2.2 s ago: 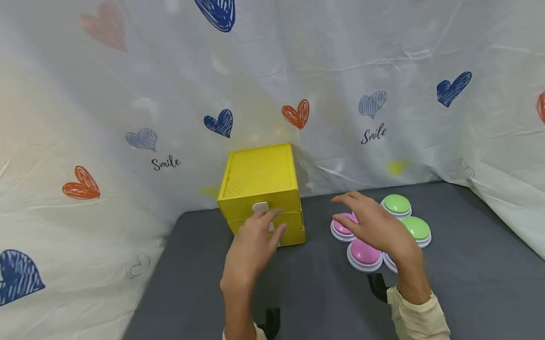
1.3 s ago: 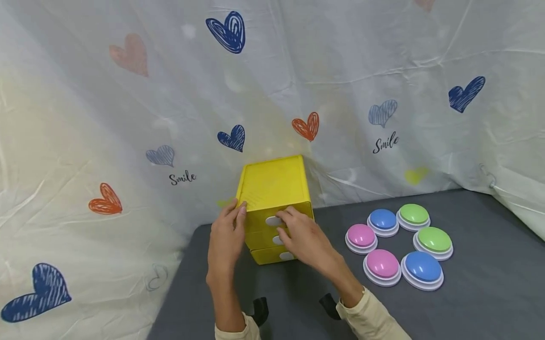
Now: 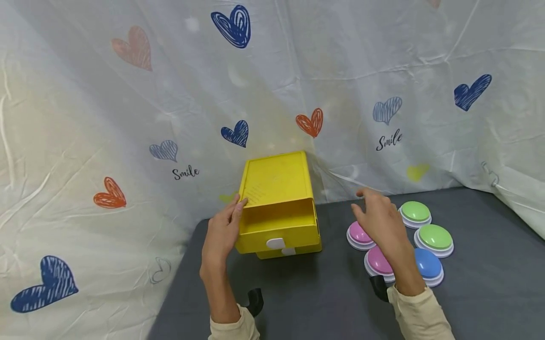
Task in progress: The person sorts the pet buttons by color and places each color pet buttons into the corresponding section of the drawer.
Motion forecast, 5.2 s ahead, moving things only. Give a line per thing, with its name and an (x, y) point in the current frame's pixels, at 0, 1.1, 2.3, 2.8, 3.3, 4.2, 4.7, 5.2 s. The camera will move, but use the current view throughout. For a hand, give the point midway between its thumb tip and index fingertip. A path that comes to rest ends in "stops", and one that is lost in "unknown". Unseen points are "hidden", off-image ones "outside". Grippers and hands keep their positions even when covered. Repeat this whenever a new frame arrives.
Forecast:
pink pet button: (361, 235) (359, 234) (249, 217) (248, 221) (251, 228) stops
right hand: (336, 201) (336, 231) (229, 216) (228, 223) (231, 229) (355, 210) unknown

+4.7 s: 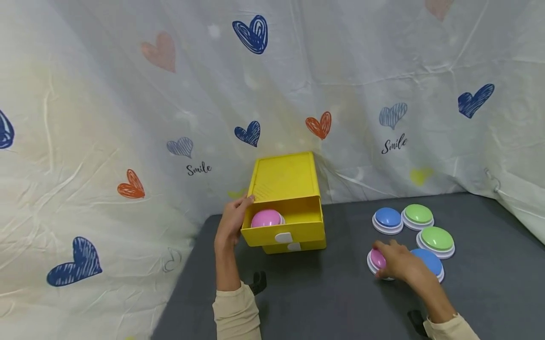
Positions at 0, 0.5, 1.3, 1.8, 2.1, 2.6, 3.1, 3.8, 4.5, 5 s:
yellow drawer with white handle: (284, 225) (284, 225) (284, 225) (284, 225) (284, 225) (284, 225) (284, 225) (283, 219) (285, 210) (284, 210)
yellow drawer with white handle: hidden hidden hidden hidden hidden hidden (277, 242) (277, 242) (277, 242) (288, 229)
pink pet button: (382, 262) (381, 261) (327, 207) (296, 211) (295, 211) (294, 215) (297, 217) (300, 207) hidden hidden

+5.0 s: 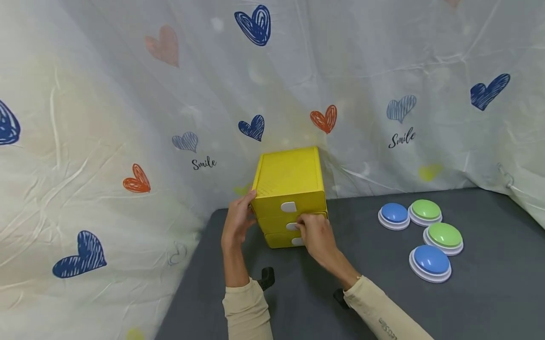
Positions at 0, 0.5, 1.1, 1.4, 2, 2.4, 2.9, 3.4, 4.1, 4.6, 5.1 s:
yellow drawer with white handle: (291, 225) (290, 237) (288, 244) stops
blue pet button: (393, 215) (393, 215) (393, 215) (393, 215) (393, 215) (393, 215) (391, 217) (384, 212) (326, 221) (278, 231) (272, 240)
right hand: (277, 224) (278, 249) (279, 261) (279, 253) (356, 197) (368, 211) (366, 215) (357, 208) (303, 217) (257, 228) (251, 242)

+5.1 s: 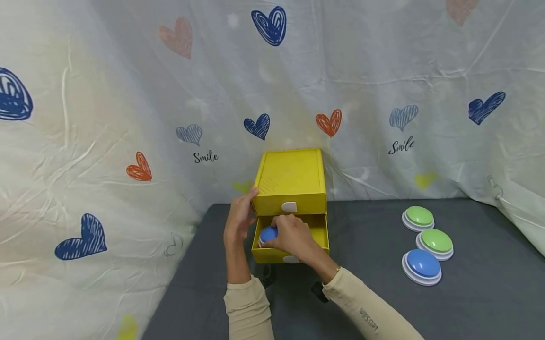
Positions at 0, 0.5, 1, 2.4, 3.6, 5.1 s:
blue pet button: (422, 266) (422, 266) (422, 266) (421, 265) (350, 228) (307, 238)
right hand: (251, 238) (257, 235) (315, 220) (389, 258) (327, 221) (284, 236)

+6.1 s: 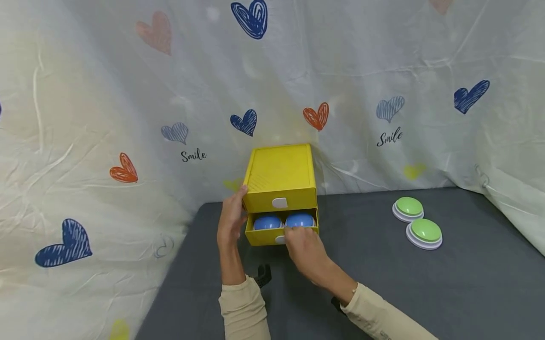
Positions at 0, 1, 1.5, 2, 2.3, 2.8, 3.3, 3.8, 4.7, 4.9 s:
yellow drawer with white handle: (282, 230) (283, 219) stops
yellow drawer with white handle: hidden (285, 235) (286, 249) (284, 254) stops
green pet button: (408, 209) (408, 209) (408, 209) (408, 209) (408, 209) (408, 209) (406, 210) (405, 209) (375, 214) (357, 222)
right hand: (273, 235) (274, 237) (276, 258) (270, 271) (291, 234) (344, 207) (375, 202) (382, 206) (351, 210) (334, 219)

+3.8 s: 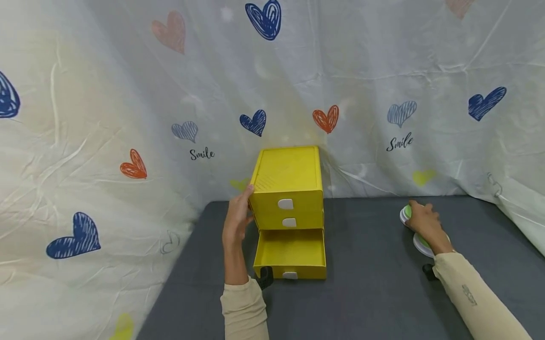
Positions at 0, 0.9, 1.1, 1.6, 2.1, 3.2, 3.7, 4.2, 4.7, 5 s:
green pet button: (414, 215) (383, 219) (365, 227) (310, 243) (288, 247) (276, 254) stops
right hand: (389, 211) (358, 214) (341, 223) (288, 241) (266, 246) (258, 249) (307, 227) (374, 221) (402, 231) (403, 233)

